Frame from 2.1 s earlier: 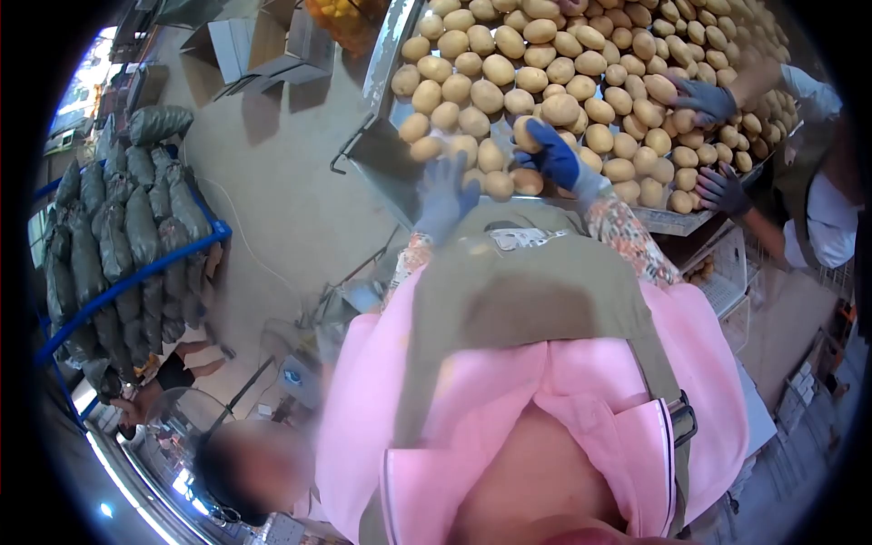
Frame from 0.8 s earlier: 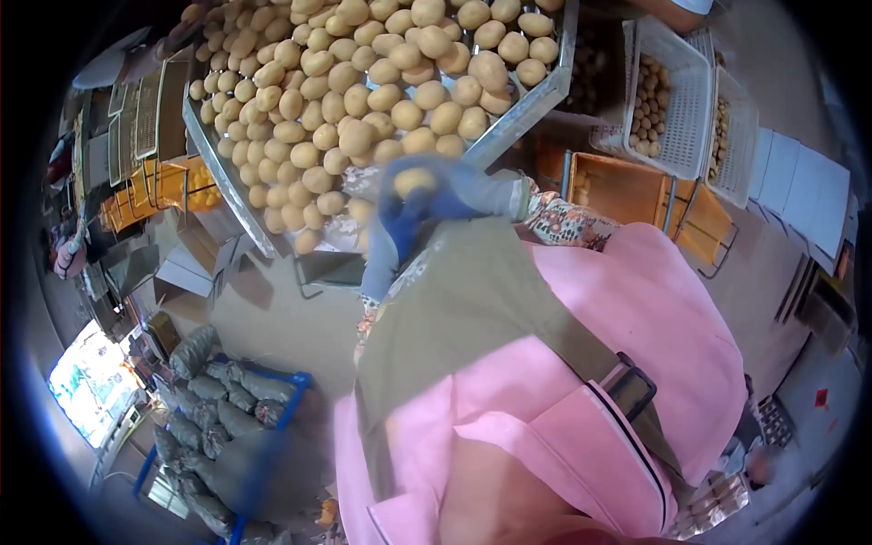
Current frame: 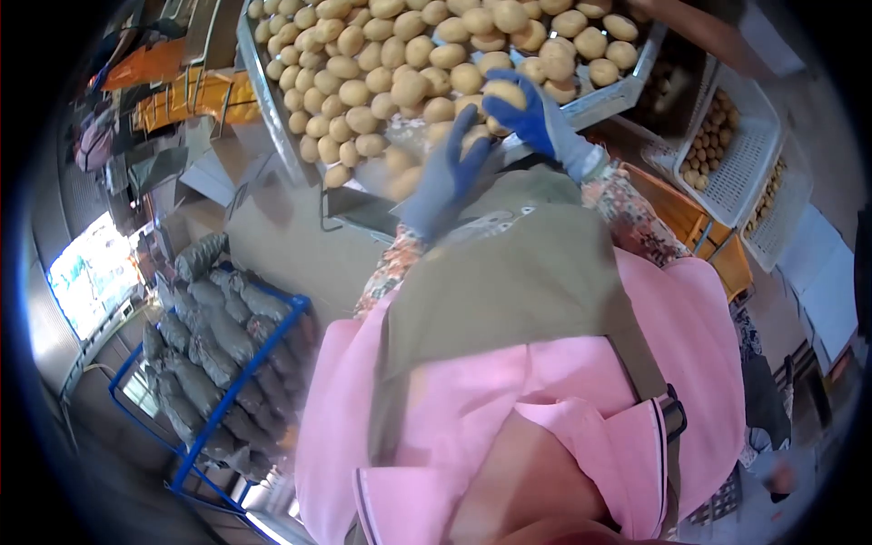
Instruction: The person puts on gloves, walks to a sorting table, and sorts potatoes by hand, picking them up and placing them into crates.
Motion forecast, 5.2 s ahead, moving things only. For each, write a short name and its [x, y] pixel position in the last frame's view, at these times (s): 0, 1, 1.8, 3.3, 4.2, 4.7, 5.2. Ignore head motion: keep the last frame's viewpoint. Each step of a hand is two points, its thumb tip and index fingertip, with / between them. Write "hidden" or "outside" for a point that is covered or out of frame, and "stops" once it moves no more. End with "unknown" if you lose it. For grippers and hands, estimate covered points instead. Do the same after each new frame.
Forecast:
left hand: [490, 155]/[474, 111] [361, 88]/[335, 77] [389, 158]/[356, 141] [352, 160]/[335, 148] [367, 129]/[348, 113] [336, 71]/[312, 57] [378, 158]/[358, 138]
right hand: [491, 107]/[490, 82] [422, 141]/[413, 124] [441, 148]/[432, 136] [433, 181]/[428, 179] [402, 39]/[392, 28] [381, 177]/[367, 164] [497, 132]/[494, 117]

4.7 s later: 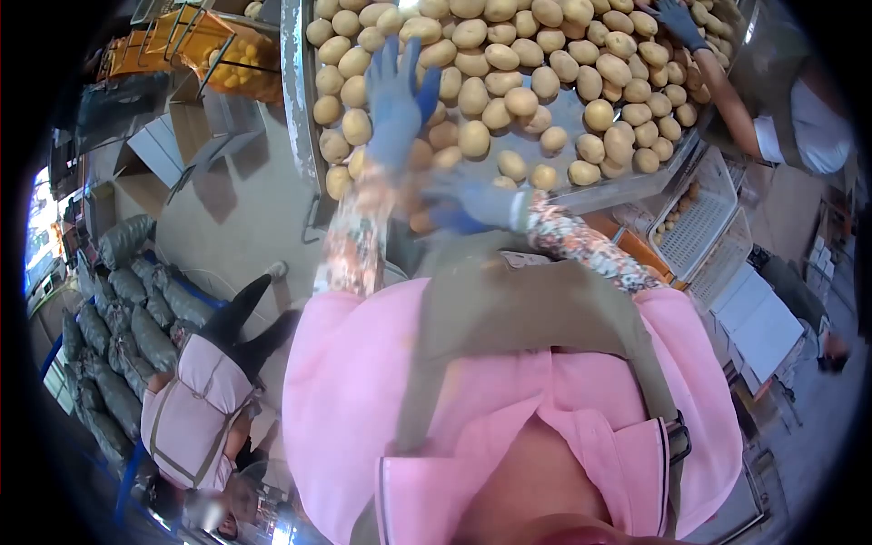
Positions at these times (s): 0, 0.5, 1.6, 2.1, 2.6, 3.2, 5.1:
left hand: [440, 70]/[418, 39] [418, 178]/[401, 150] [470, 149]/[461, 118] [353, 157]/[341, 134] [382, 82]/[395, 68] [423, 62]/[434, 36] [384, 216]/[358, 197]
right hand: [441, 205]/[424, 186] [561, 191]/[557, 174] [507, 172]/[504, 168] [535, 195]/[523, 168] [533, 193]/[521, 166] [535, 198]/[523, 170] [512, 189]/[497, 177]

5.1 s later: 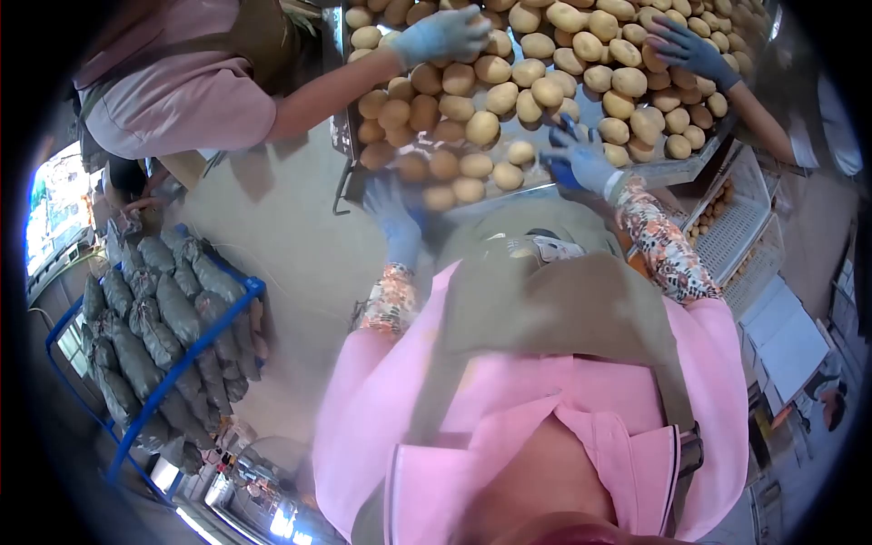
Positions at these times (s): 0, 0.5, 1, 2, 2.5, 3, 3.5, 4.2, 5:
pale yellow potato: hidden [530, 111] [479, 147] [528, 167] [500, 171] hidden hidden hidden hidden
left hand: [417, 186]/[391, 166] [426, 147]/[394, 132] [458, 141]/[472, 122] [527, 162]/[525, 138] [515, 176]/[510, 157] [452, 177]/[442, 158] [439, 149]/[418, 129] [461, 148]/[434, 116] [453, 184]/[429, 157]
right hand: [545, 164]/[530, 152] [539, 129]/[525, 109] [495, 172]/[494, 121] [542, 186]/[536, 150] [532, 189]/[525, 162] [485, 192]/[467, 176] [475, 181]/[461, 171] [519, 150]/[501, 138] [543, 138]/[528, 124]

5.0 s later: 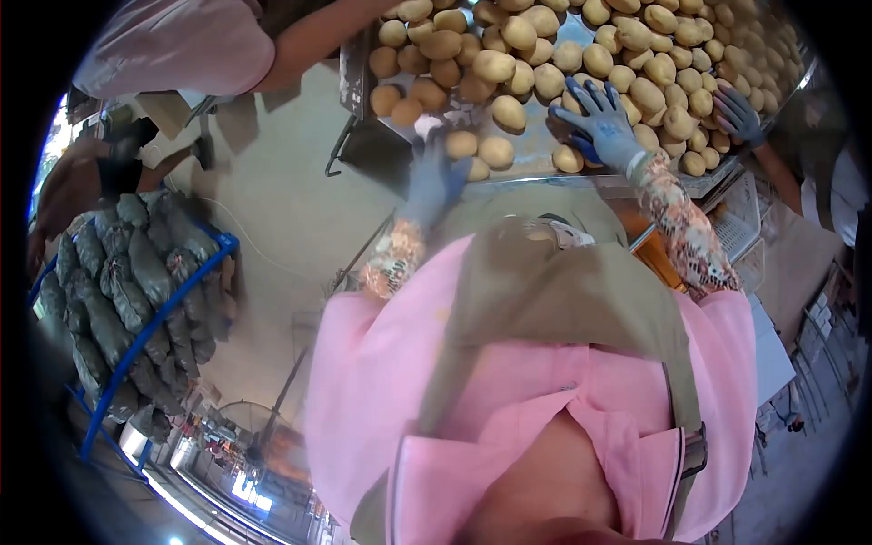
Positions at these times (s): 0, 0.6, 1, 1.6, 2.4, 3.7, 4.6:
round yellow potato: hidden hidden hidden hidden hidden [495, 156] [537, 135]
left hand: [465, 160]/[443, 128] [512, 72]/[496, 40] [477, 169]/[469, 144] [420, 133]/[446, 109] [449, 176]/[443, 152] [507, 184]/[494, 143] [430, 115]/[414, 96]
right hand: [568, 130]/[554, 113] [554, 110]/[545, 92] [520, 177]/[507, 150] [591, 172]/[586, 147] [569, 177]/[555, 160] [503, 147]/[476, 137] [560, 127]/[524, 130]

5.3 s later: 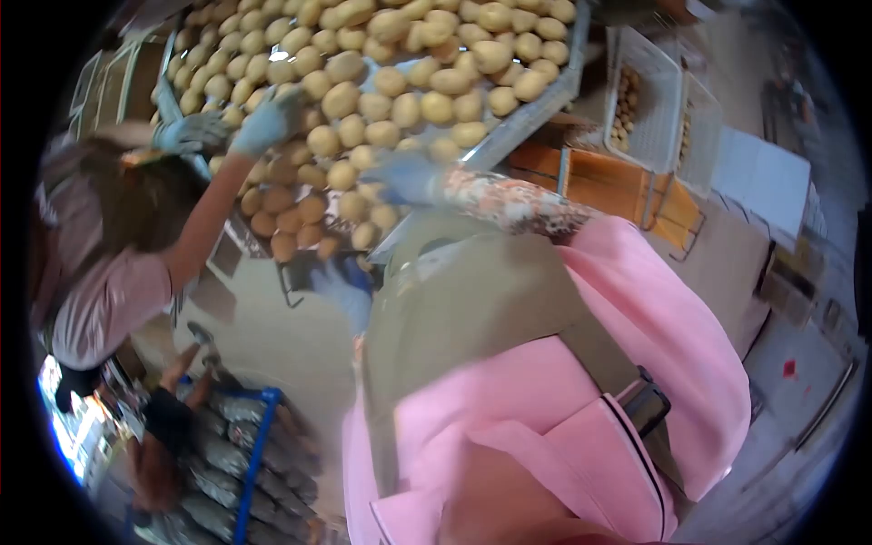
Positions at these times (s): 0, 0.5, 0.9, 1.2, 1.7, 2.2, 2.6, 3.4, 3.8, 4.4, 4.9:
round yellow potato: [583, 192] [663, 204] hidden hidden hidden hidden hidden hidden hidden hidden hidden
large knobbly potato: hidden hidden [529, 85] [487, 57] [466, 81] [482, 96] [481, 97] [380, 192] [380, 192] [493, 132] hidden
left hand: [348, 260]/[328, 252] [309, 171]/[286, 163] [401, 191]/[366, 161] [363, 239]/[324, 233] [358, 213]/[324, 204] [368, 247]/[335, 235] [335, 228]/[300, 231] [361, 244]/[331, 237] [352, 240]/[326, 231] [289, 207]/[264, 202] [372, 213]/[336, 190]
right hand: [377, 189]/[363, 176] [660, 183]/[649, 175] [450, 141]/[437, 131] [489, 63]/[488, 26] [447, 107]/[462, 68] [496, 96]/[477, 61] [514, 76]/[450, 80] [379, 160]/[357, 148] [402, 184]/[385, 153] [477, 152]/[474, 129] [390, 203]/[375, 185]

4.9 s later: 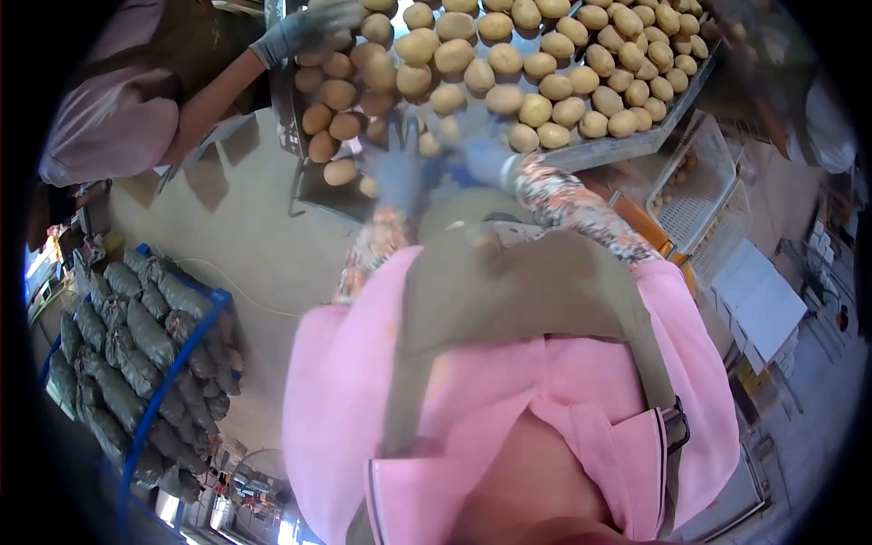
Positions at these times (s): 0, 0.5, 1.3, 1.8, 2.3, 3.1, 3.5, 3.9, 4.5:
left hand: [432, 160]/[410, 122] [354, 162]/[316, 150] [359, 157]/[344, 150] [354, 189]/[341, 178] [439, 110]/[411, 72] [466, 122]/[437, 88] [436, 169]/[396, 149] [444, 143]/[404, 134] [426, 168]/[394, 148]
right hand: [457, 159]/[450, 137] [457, 164]/[468, 155] [483, 149]/[475, 127] [541, 118]/[531, 100] [468, 135]/[453, 117] [526, 98]/[518, 71] [491, 128]/[476, 107] [462, 29]/[449, 8] [522, 99]/[506, 79]

